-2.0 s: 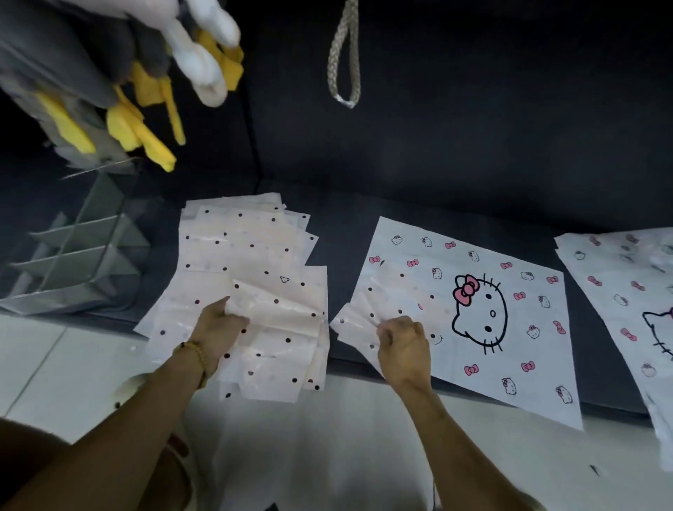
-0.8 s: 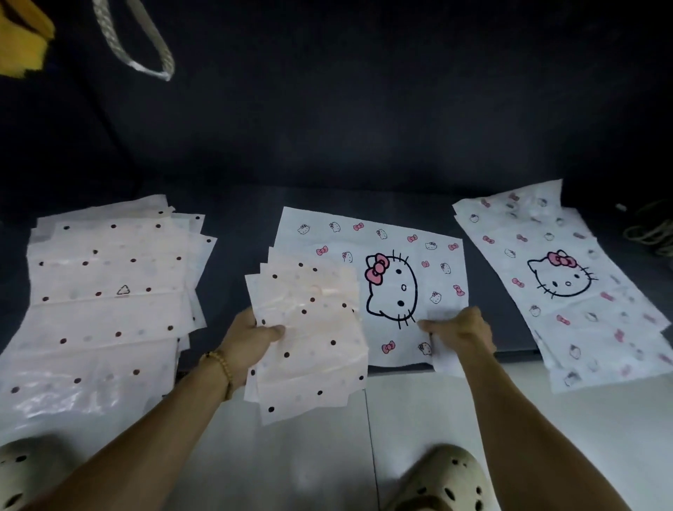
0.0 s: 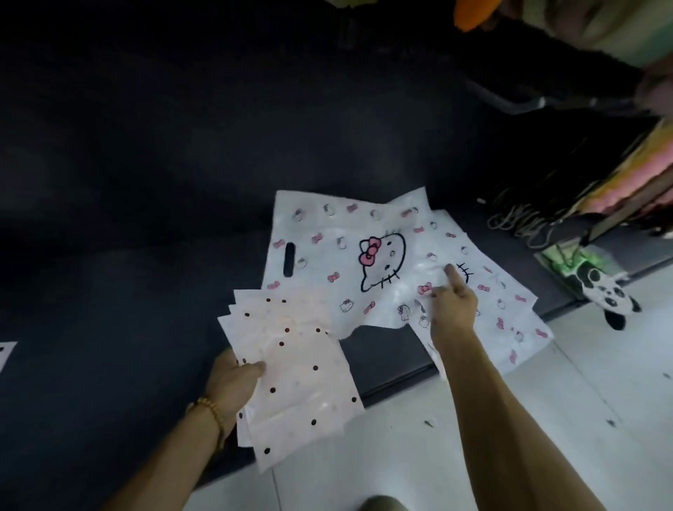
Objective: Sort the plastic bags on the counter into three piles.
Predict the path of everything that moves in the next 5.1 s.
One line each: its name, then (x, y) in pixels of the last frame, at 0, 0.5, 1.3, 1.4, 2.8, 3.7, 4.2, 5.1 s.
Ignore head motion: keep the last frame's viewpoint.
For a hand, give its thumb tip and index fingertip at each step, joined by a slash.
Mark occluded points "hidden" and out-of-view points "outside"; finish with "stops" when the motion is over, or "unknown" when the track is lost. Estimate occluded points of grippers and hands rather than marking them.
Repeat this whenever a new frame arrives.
bunch of small pink polka-dot bags: (294, 371) (304, 357) (285, 334) stops
white Hello Kitty bag: (363, 261) (403, 270) (376, 287) stops
large pink polka-dot bag: outside outside outside outside outside outside outside (100, 358)
stack of large pink polka-dot bags: outside outside outside outside (1, 392) (38, 372) (70, 366) (105, 370)
left hand: (261, 367)/(265, 352) (280, 352)/(272, 323) outside outside outside outside (61, 451)/(47, 389) (58, 486)/(5, 432)
right hand: (437, 297)/(446, 269) (428, 333)/(454, 310) (83, 456)/(105, 399) outside outside (64, 443)/(96, 385) (230, 403)/(251, 353) (163, 355)/(198, 311)

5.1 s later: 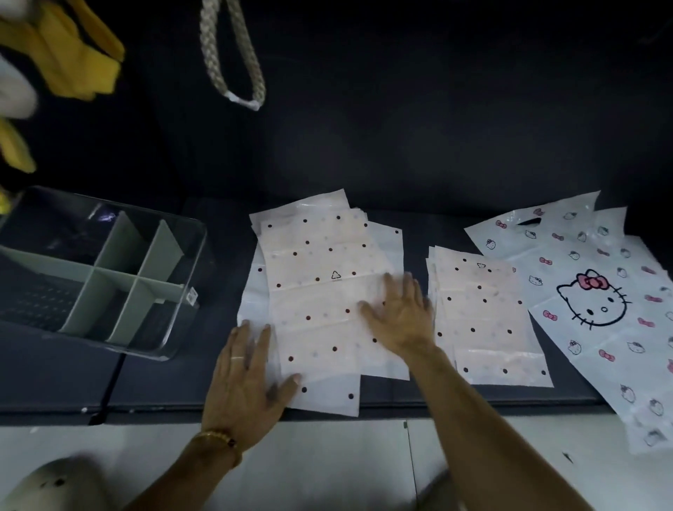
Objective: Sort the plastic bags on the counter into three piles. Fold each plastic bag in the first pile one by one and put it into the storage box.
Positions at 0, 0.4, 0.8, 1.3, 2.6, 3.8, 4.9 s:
large pink polka-dot bag: (321, 290) (301, 317) (279, 345) (90, 380) (70, 377) (54, 378) (13, 393)
left hand: (300, 374)/(263, 322) (320, 373)/(292, 319) (312, 369)/(310, 320) (150, 381)/(168, 354) (136, 352)/(121, 351) (159, 397)/(164, 352) (177, 397)/(175, 349)
right hand: (362, 303)/(388, 275) (348, 365)/(354, 312) (336, 346)/(333, 339) (243, 391)/(210, 357) (252, 338)/(260, 336) (169, 399)/(173, 343) (226, 368)/(223, 360)

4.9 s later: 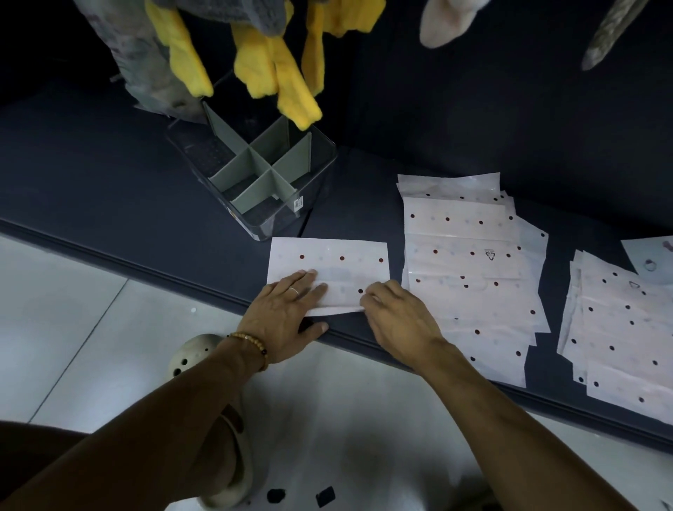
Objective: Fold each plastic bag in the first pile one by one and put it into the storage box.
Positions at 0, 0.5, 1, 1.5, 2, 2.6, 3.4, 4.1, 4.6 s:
large pink polka-dot bag: (329, 276) (334, 283) (330, 283) (334, 283) (328, 284) (332, 298) (333, 285) (347, 294) (343, 289)
left hand: (325, 320)/(325, 279) (292, 284)/(288, 298) (284, 263)/(263, 270) (287, 288)/(294, 257) (287, 286)/(294, 253) (290, 345)/(305, 301) (320, 287)/(309, 301) (336, 301)/(332, 286) (368, 298)/(381, 267)
right hand: (368, 308)/(363, 301) (377, 286)/(382, 284) (380, 263)/(386, 269) (382, 270)/(388, 258) (348, 294)/(352, 263) (369, 331)/(355, 308) (351, 283)/(352, 286) (375, 282)/(378, 270) (369, 314)/(377, 283)

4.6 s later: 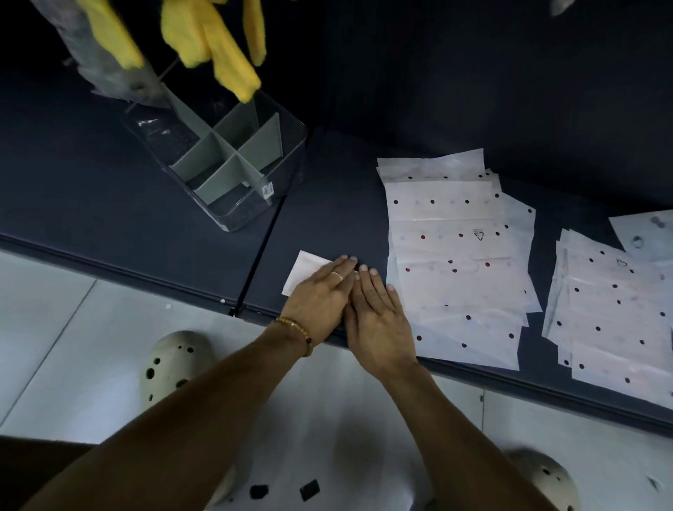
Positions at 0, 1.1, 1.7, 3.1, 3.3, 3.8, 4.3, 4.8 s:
clear storage box with green dividers: (216, 148) (216, 148) (222, 144) (240, 177) stops
large pink polka-dot bag: (321, 279) (318, 284) (302, 219) (260, 196) stops
large pink polka-dot bag: (454, 251) (454, 251) (454, 251) (454, 251) (454, 251) (448, 261) (449, 272) (359, 288)
left hand: (345, 288)/(358, 254) (309, 265)/(308, 265) (243, 218)/(243, 218) (244, 225)/(242, 214) (296, 248)/(301, 244) (439, 307)/(441, 279) (428, 287)/(431, 286) (330, 286)/(321, 287)
right hand: (346, 304)/(355, 271) (335, 274)/(353, 253) (319, 217)/(315, 226) (279, 205)/(286, 192) (380, 239)/(383, 231) (478, 320)/(477, 312) (458, 324)/(468, 288) (418, 314)/(408, 315)

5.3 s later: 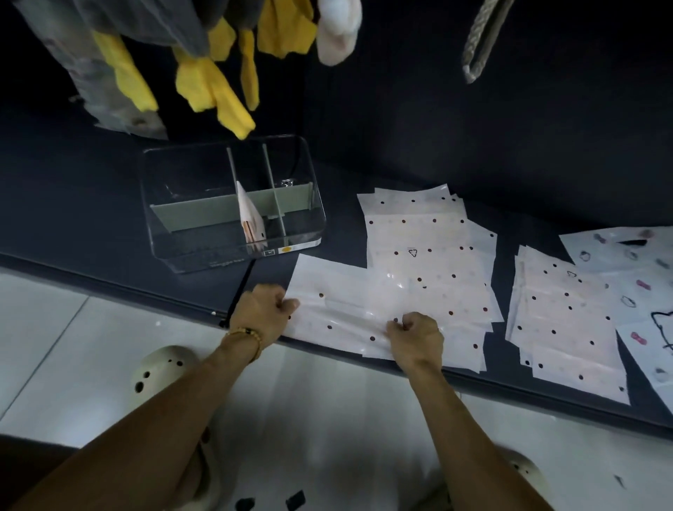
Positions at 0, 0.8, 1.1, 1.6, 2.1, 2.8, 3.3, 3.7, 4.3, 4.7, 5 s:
large pink polka-dot bag: (345, 306) (348, 307) (344, 303) (346, 306) (347, 305) (346, 292) (331, 302) (332, 300) (340, 302) (342, 302) (321, 301)
left hand: (294, 297)/(280, 312) (317, 319)/(322, 289) (319, 325)/(320, 286) (318, 325)/(331, 297) (329, 345)/(332, 306) (315, 305)/(323, 295) (288, 284)/(269, 298) (283, 285)/(279, 272) (293, 303)/(302, 273) (293, 303)/(301, 275) (287, 348)/(279, 311)
right hand: (398, 323)/(400, 338) (397, 308)/(403, 315) (364, 310)/(368, 293) (389, 345)/(388, 312) (386, 360)/(380, 346) (377, 321)/(378, 315) (382, 286)/(390, 295) (382, 287)/(391, 292) (303, 311)/(308, 273) (389, 316)/(392, 286) (342, 341)/(333, 312)

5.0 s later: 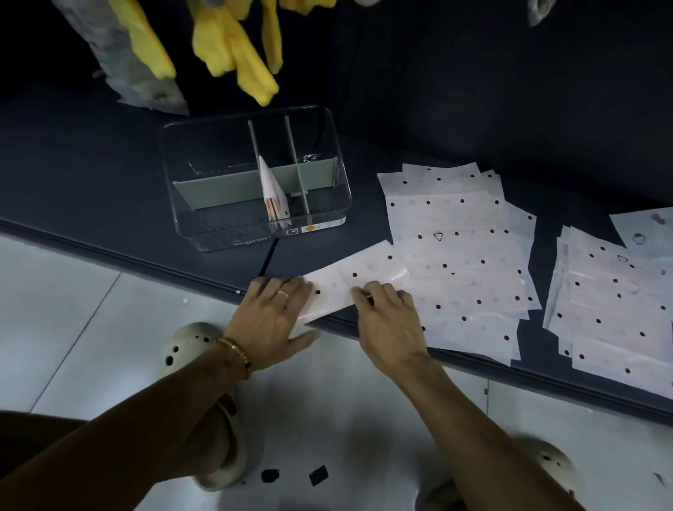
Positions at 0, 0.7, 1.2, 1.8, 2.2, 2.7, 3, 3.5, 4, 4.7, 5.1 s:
large pink polka-dot bag: (345, 282) (344, 271) (336, 279) (342, 285) (339, 278) (336, 284) (344, 290) (332, 237) (311, 179) (287, 191) (287, 191)
left hand: (311, 329)/(302, 291) (323, 277)/(311, 295) (322, 276)/(311, 276) (325, 292)/(318, 280) (358, 293)/(374, 259) (316, 270)/(325, 233) (349, 263)/(351, 251) (315, 220)/(312, 222) (253, 198)/(252, 190) (248, 205)/(252, 200) (375, 258)/(376, 250)
right hand: (366, 323)/(358, 294) (354, 281)/(359, 291) (355, 270)/(360, 279) (357, 302)/(369, 273) (359, 301)/(372, 270) (357, 302)/(371, 272) (356, 303)/(369, 272) (359, 241)/(354, 245) (329, 167)/(332, 171) (313, 186)/(314, 179) (471, 279)/(488, 267)

